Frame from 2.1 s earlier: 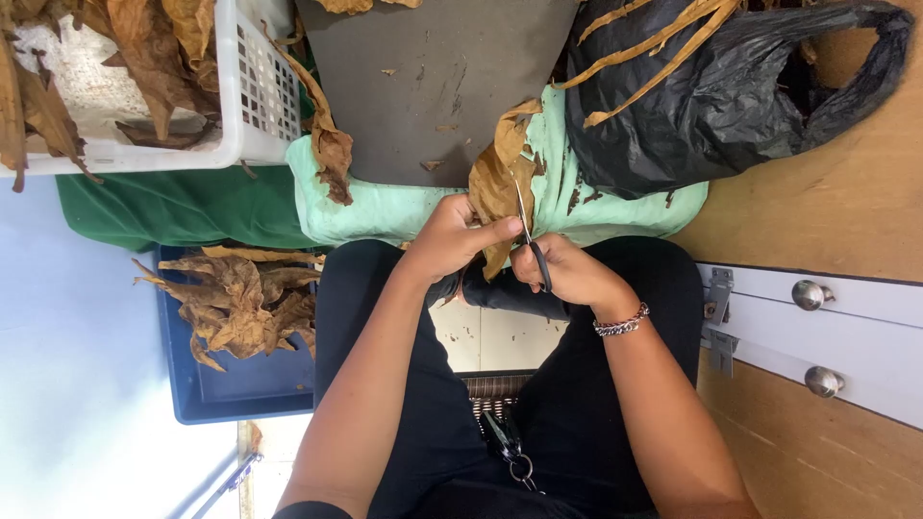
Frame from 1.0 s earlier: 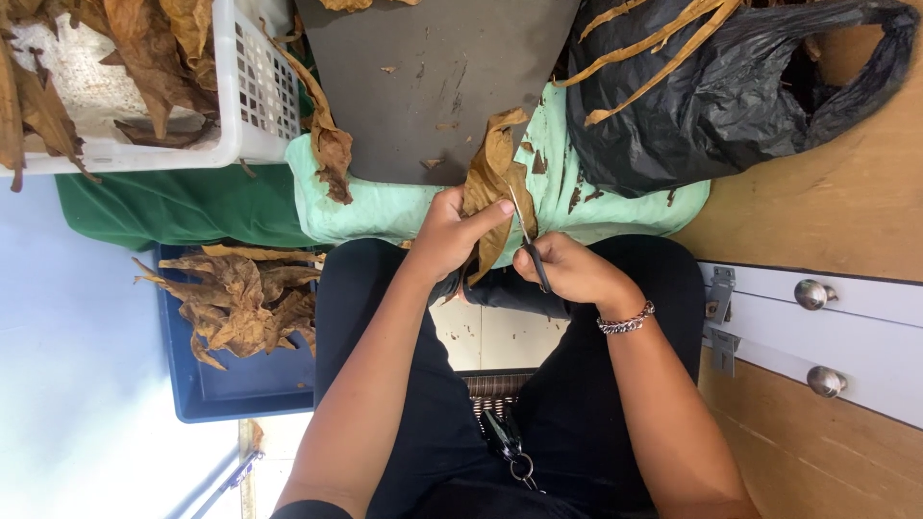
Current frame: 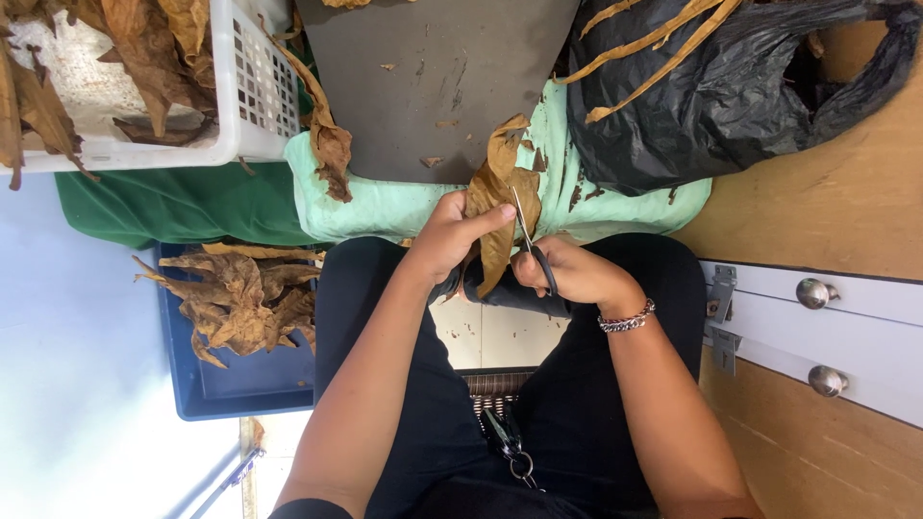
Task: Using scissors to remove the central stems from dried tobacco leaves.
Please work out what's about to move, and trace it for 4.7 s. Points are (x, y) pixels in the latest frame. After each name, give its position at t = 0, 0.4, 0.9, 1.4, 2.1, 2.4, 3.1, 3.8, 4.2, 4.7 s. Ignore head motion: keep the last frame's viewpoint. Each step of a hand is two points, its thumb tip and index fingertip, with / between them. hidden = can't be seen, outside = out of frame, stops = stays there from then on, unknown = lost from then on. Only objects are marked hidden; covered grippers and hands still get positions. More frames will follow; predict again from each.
golden-brown dried tobacco leaf: (500, 190) (497, 189) (500, 193) (499, 177) (484, 167) (480, 166) (490, 175) (494, 179) (494, 181) (494, 190)
left hand: (513, 209)/(514, 205) (512, 211)/(514, 202) (518, 214)/(520, 206) (504, 196)/(497, 185) (502, 181)/(497, 188) (503, 183)/(492, 190) (503, 199)/(496, 199) (507, 205)/(499, 208) stops

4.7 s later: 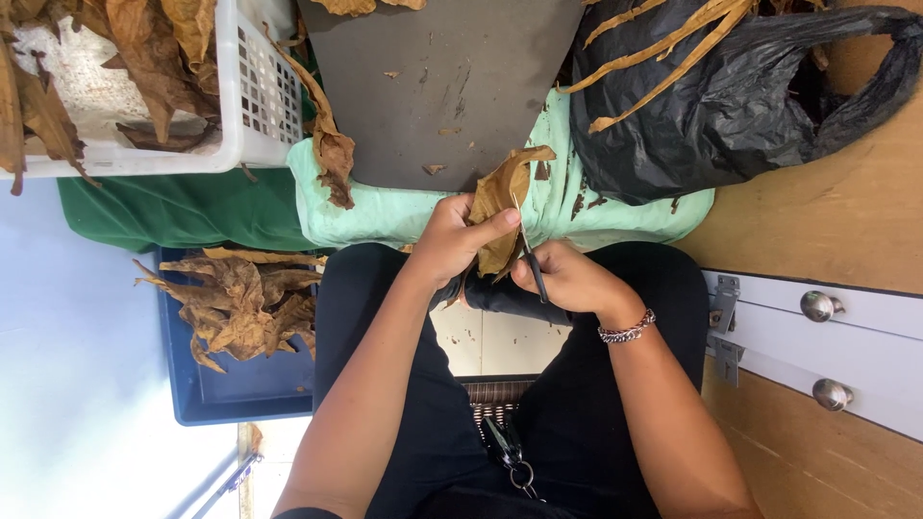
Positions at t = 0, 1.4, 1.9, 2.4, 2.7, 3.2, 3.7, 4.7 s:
right hand: (504, 258)/(553, 291) (524, 262)/(555, 294) (518, 261)/(551, 297) (528, 255)/(547, 292) (528, 252)/(546, 295) (543, 250)/(551, 295) (542, 270)/(572, 301) (538, 269)/(558, 299)

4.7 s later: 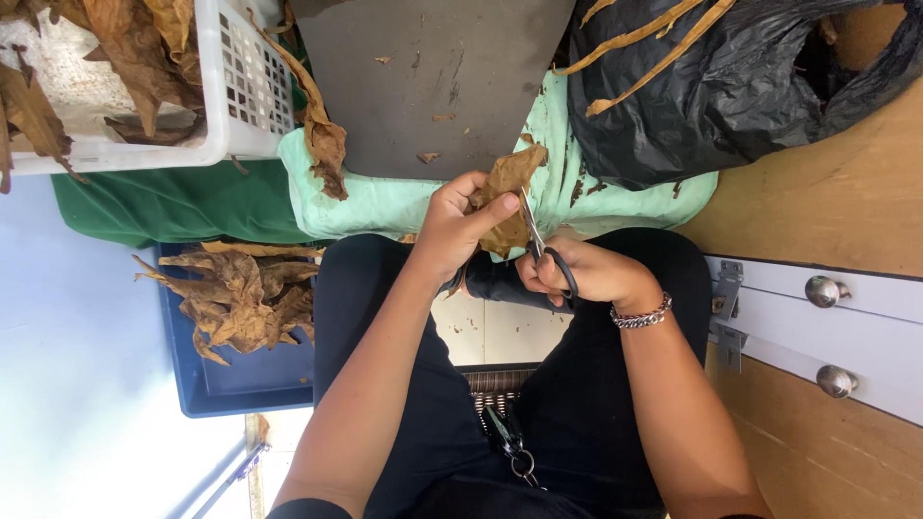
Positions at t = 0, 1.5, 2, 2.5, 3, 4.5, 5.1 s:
golden-brown dried tobacco leaf: (506, 189) (504, 190) (506, 191) (509, 223) (510, 228) (503, 243) (502, 243)
right hand: (534, 258)/(555, 288) (531, 241)/(555, 282) (538, 236)/(543, 286) (518, 253)/(552, 285) (512, 256)/(555, 289) (512, 266)/(557, 291) (511, 266)/(558, 288)

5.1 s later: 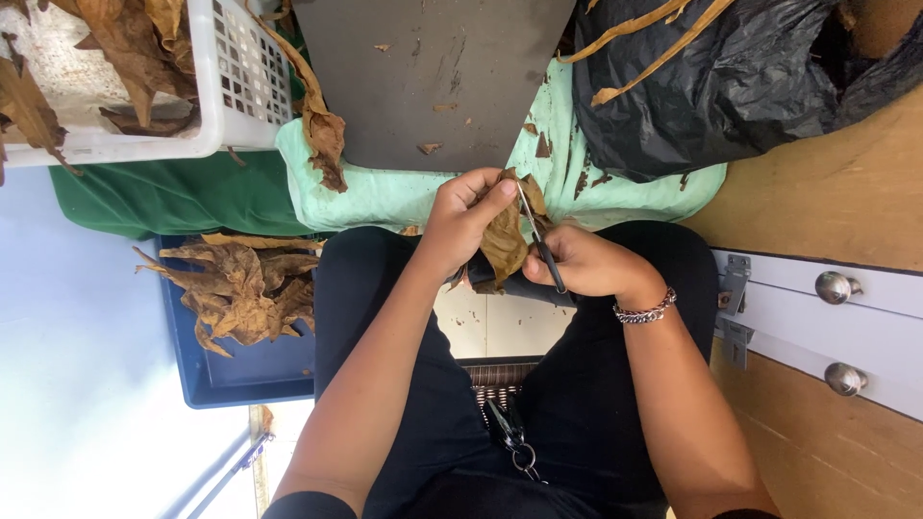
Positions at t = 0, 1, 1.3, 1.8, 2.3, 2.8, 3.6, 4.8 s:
black-handled scissors: (537, 235) (535, 233) (539, 235) (534, 232) (535, 233) (535, 234) (563, 200) (616, 181)
golden-brown dried tobacco leaf: (503, 236) (494, 237) (493, 236) (493, 238) (495, 239) (495, 240) (488, 220) (483, 208)
dark brown leaf piece with stem: (535, 199) (536, 200) (535, 199) (536, 199) (538, 201) (538, 202) (524, 183) (559, 148)
left hand: (512, 181)/(522, 192) (507, 191)/(517, 203) (506, 193)/(513, 205) (511, 195)/(514, 208) (515, 197)/(521, 212) (517, 198)/(527, 209) (493, 177)/(499, 183) (468, 157)/(474, 169)
right hand: (513, 260)/(561, 282) (510, 254)/(560, 282) (513, 252)/(565, 281) (510, 251)/(558, 280) (509, 252)/(554, 285) (507, 253)/(547, 285) (517, 227)/(523, 232) (561, 176)/(569, 154)

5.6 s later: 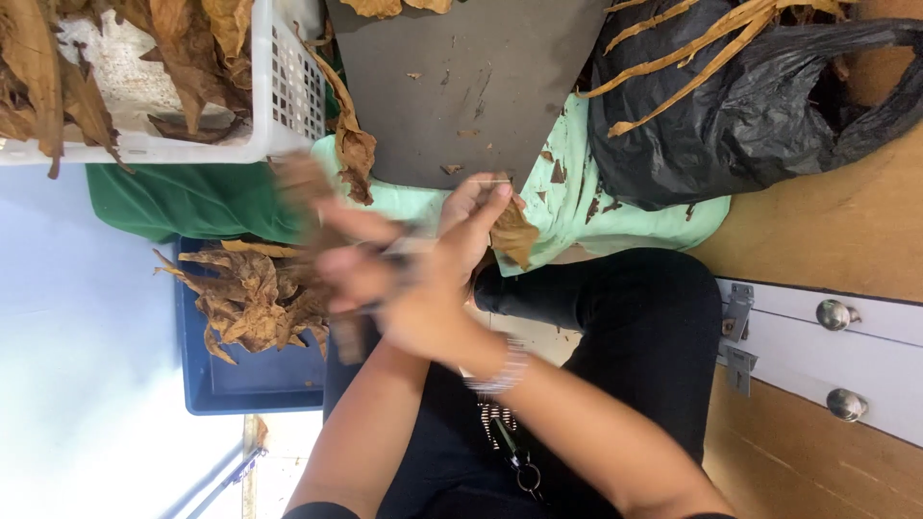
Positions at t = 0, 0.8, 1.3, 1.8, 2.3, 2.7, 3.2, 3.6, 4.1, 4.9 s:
black-handled scissors: (397, 267) (575, 257) (596, 231) (605, 216) (598, 217) (605, 212) (598, 215) (610, 210) (551, 255) (533, 249)
golden-brown dried tobacco leaf: (513, 231) (511, 231) (529, 202) (532, 184) (521, 185) (539, 169) (538, 153) (553, 139) (505, 116) (509, 123)
dark brown leaf piece with stem: (320, 231) (289, 276) hidden hidden hidden hidden hidden hidden hidden hidden
left hand: (505, 182)/(510, 186) (510, 187)/(512, 192) (535, 205)/(530, 192) (535, 207)/(536, 203) (526, 187)/(516, 207) (534, 210)/(525, 218) (546, 216)/(534, 205) (547, 234)/(541, 226) (520, 192)/(517, 193) (526, 194)/(524, 200)
right hand: (344, 273)/(340, 212) (521, 257)/(536, 224) (538, 223)/(546, 217) (544, 214)/(546, 213) (538, 228)/(548, 226) (545, 213)/(553, 211) (538, 217)/(551, 214) (552, 204)/(563, 202) (512, 278)/(521, 275) (502, 274)/(515, 285)

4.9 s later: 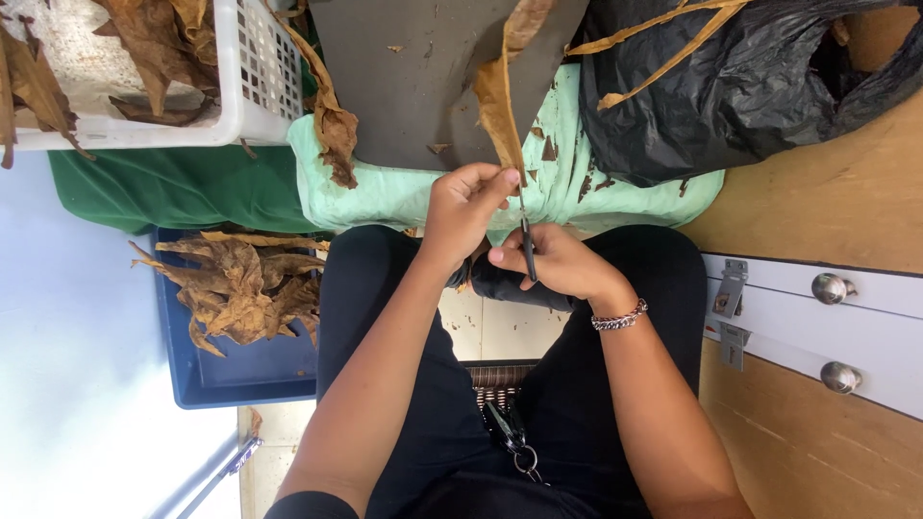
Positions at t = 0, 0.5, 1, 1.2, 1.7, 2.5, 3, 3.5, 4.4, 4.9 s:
golden-brown dried tobacco leaf: (498, 98) (499, 100) (468, 90) (488, 98) (488, 99) (493, 107) (474, 114) (488, 119) (483, 128) (486, 130)
left hand: (516, 173)/(514, 179) (518, 173)/(519, 180) (495, 157)/(500, 165) (513, 170)/(512, 179) (508, 171)/(509, 190) (514, 179)/(514, 204) (512, 172)/(512, 189) (514, 180)/(509, 200) (513, 180)/(503, 206) (514, 182)/(511, 203)
right hand: (493, 257)/(507, 268) (496, 242)/(507, 262) (498, 259)/(517, 275) (494, 253)/(513, 268) (497, 236)/(518, 273) (510, 234)/(537, 275) stops

